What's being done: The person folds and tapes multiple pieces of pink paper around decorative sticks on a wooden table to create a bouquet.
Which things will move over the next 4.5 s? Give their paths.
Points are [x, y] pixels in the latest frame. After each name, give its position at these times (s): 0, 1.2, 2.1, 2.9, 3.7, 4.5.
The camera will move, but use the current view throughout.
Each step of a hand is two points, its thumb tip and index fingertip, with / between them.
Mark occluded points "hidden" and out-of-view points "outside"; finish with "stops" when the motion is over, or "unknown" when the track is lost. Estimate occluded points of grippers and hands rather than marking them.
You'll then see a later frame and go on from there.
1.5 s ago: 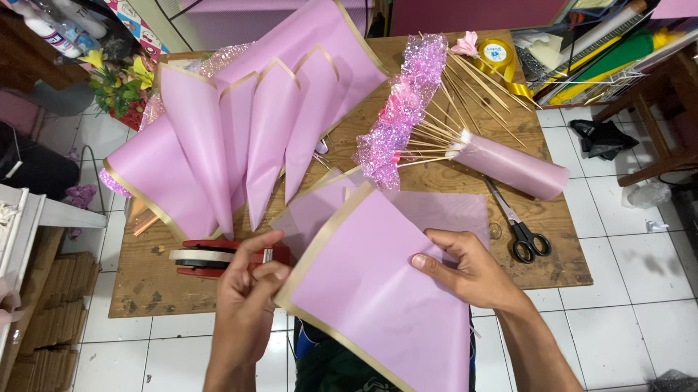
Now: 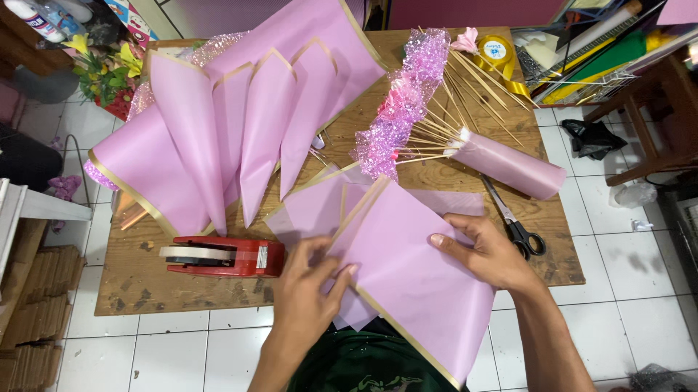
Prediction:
pink gold-edged paper sheet: [401, 278] [353, 260] [381, 260] [390, 251] [386, 248] [386, 233]
pink gold-edged paper sheet: [414, 281] [413, 233] stops
left hand: [356, 268]/[344, 260] [297, 268]/[286, 269] [322, 299]/[289, 259] [340, 287]/[346, 278] [351, 252]/[316, 217] [328, 242]/[307, 222]
right hand: [431, 238]/[437, 251] [387, 266]/[405, 243] [458, 243]/[454, 264] [435, 225]/[447, 211] [415, 282]/[417, 281] [455, 251]/[454, 252]

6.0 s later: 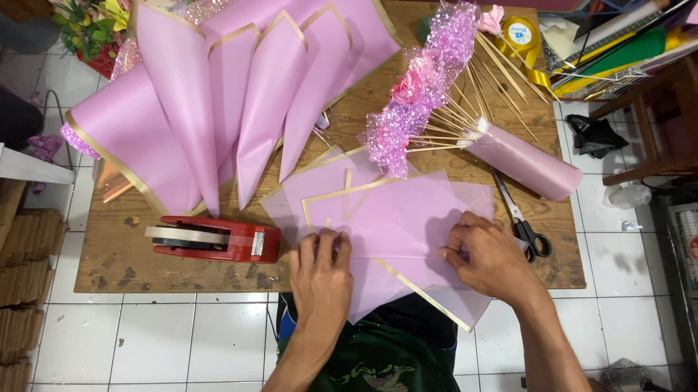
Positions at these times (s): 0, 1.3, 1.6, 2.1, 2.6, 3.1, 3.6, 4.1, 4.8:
pink gold-edged paper sheet: [387, 226] [390, 233] [389, 233] [390, 230] [396, 230] [399, 225] [382, 234] [374, 235] [377, 229]
left hand: [329, 258]/[341, 233] [369, 268]/[358, 239] [379, 272]/[358, 238] [390, 273]/[367, 240] [398, 274]/[369, 240] [400, 283]/[380, 243] [399, 292]/[377, 244] [383, 277]/[366, 243] [383, 256]/[366, 232]
right hand: [445, 253]/[458, 259] [427, 269]/[430, 270] [427, 269]/[432, 267] [426, 270]/[429, 267] [455, 213]/[468, 196] [427, 222]/[469, 182] [433, 245]/[428, 245] [421, 253]/[419, 257] [404, 240]/[403, 241]

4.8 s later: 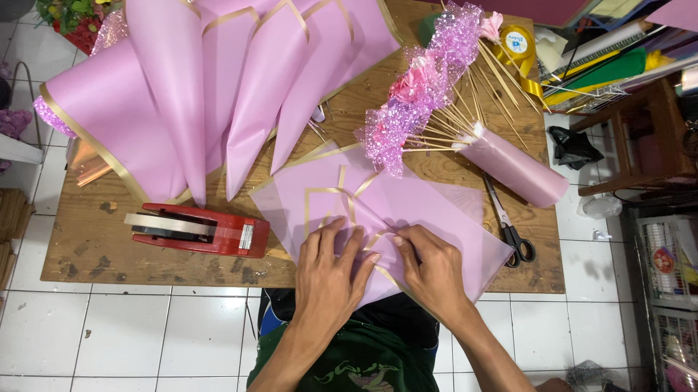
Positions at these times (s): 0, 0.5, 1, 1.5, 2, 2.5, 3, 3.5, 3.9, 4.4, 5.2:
pink gold-edged paper sheet: [371, 226] [370, 226] [380, 242] [379, 239] [377, 241] [373, 231] [369, 228] [364, 233] [363, 231] [359, 236] [353, 238]
left hand: [377, 254]/[360, 229] [373, 245]/[361, 247] [368, 245]/[356, 247] [367, 246]/[356, 247] [367, 244]/[355, 247] [374, 264]/[376, 243] [374, 267]/[376, 243] [372, 270]/[374, 251] [373, 270]/[375, 248] [373, 271]/[381, 254] [371, 272]/[376, 256]
right hand: [397, 238]/[396, 239] [393, 240]/[392, 242] [452, 265]/[449, 254] [440, 285]/[445, 289] [441, 278]/[461, 287] [433, 268]/[400, 249] [394, 244]/[374, 228] [352, 216]/[333, 201] [346, 200]/[355, 195] [327, 205]/[324, 205] [252, 240]/[250, 237]

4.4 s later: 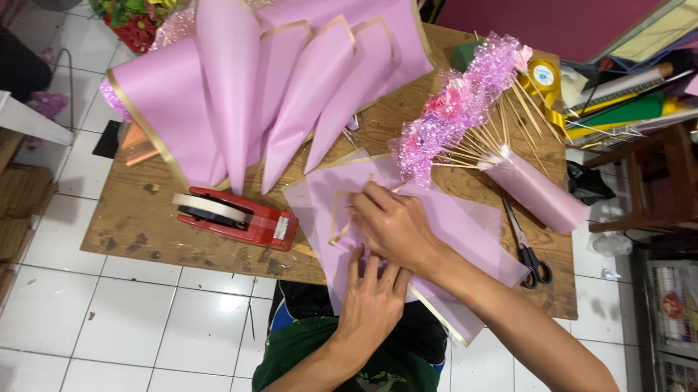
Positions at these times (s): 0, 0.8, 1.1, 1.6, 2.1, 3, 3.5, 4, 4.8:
pink gold-edged paper sheet: [387, 242] [380, 244] [387, 233] [398, 251] [399, 251] [406, 242] [400, 235] [408, 238] [399, 233]
left hand: [396, 276]/[406, 262] [394, 278]/[400, 262] [392, 275]/[406, 257] [399, 278]/[405, 262] [394, 277]/[402, 265] [405, 272]/[410, 247] [405, 272]/[409, 247] [404, 273]/[410, 247] [417, 279]/[401, 251]
right hand: [361, 209]/[358, 208] [288, 234]/[286, 231] [312, 225]/[306, 228] [278, 221]/[243, 146] [307, 224]/[276, 147] [417, 235]/[375, 179] [422, 239]/[390, 215] [436, 223]/[439, 224] [405, 266]/[417, 240]

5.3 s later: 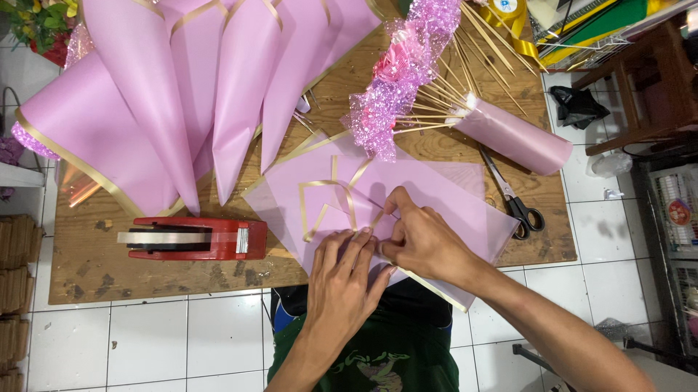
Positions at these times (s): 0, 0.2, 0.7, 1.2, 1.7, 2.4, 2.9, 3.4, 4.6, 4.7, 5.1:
pink gold-edged paper sheet: [365, 218] [364, 218] [366, 217] [372, 220] [376, 224] [365, 219] [351, 238] [333, 229] [344, 252] [350, 248] [351, 239]
left hand: [393, 265]/[372, 238] [379, 259]/[371, 237] [360, 254]/[367, 239] [371, 259]/[373, 242] [374, 260]/[375, 241] [366, 270]/[343, 255] [364, 271]/[354, 239] [338, 266]/[320, 249] [329, 236]/[322, 237] [333, 248]/[338, 235] [370, 268]/[353, 253]
right hand: [387, 249]/[385, 217] [383, 255]/[387, 226] [382, 255]/[392, 246] [388, 248]/[397, 224] [409, 234]/[411, 219] [387, 235]/[405, 243] [368, 238]/[365, 243] [345, 289]/[337, 249] [362, 238]/[356, 225] [371, 231]/[372, 218] [377, 220]/[388, 185]

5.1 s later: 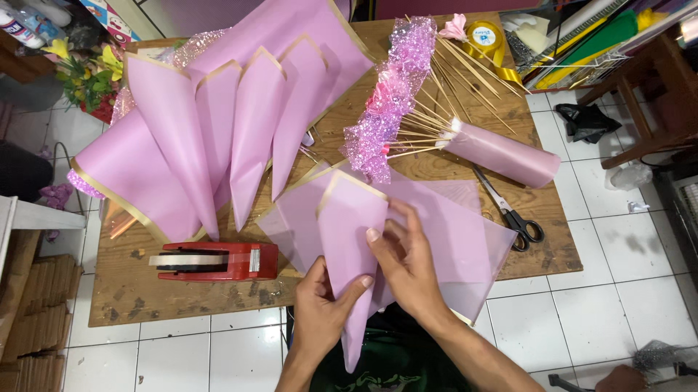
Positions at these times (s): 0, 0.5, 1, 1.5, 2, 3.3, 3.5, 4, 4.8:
pink gold-edged paper sheet: [350, 253] [355, 246] [350, 243] [360, 232] [335, 258] [335, 265] [328, 256] [319, 245] [217, 117]
left hand: [370, 279]/[355, 267] [377, 311]/[369, 290] [366, 309]/[359, 300] [346, 321]/[349, 327] [338, 264]/[329, 279] [335, 249]/[315, 226] [327, 244]/[306, 223] [311, 226]/[290, 218] [300, 297]/[299, 289]
right hand: [370, 232]/[380, 202] [376, 222]/[395, 186] [367, 231]/[382, 197] [386, 211]/[398, 192] [371, 220]/[360, 223] [370, 214]/[367, 215] [356, 232]/[367, 198] [331, 292]/[334, 299] [217, 161]/[250, 137]

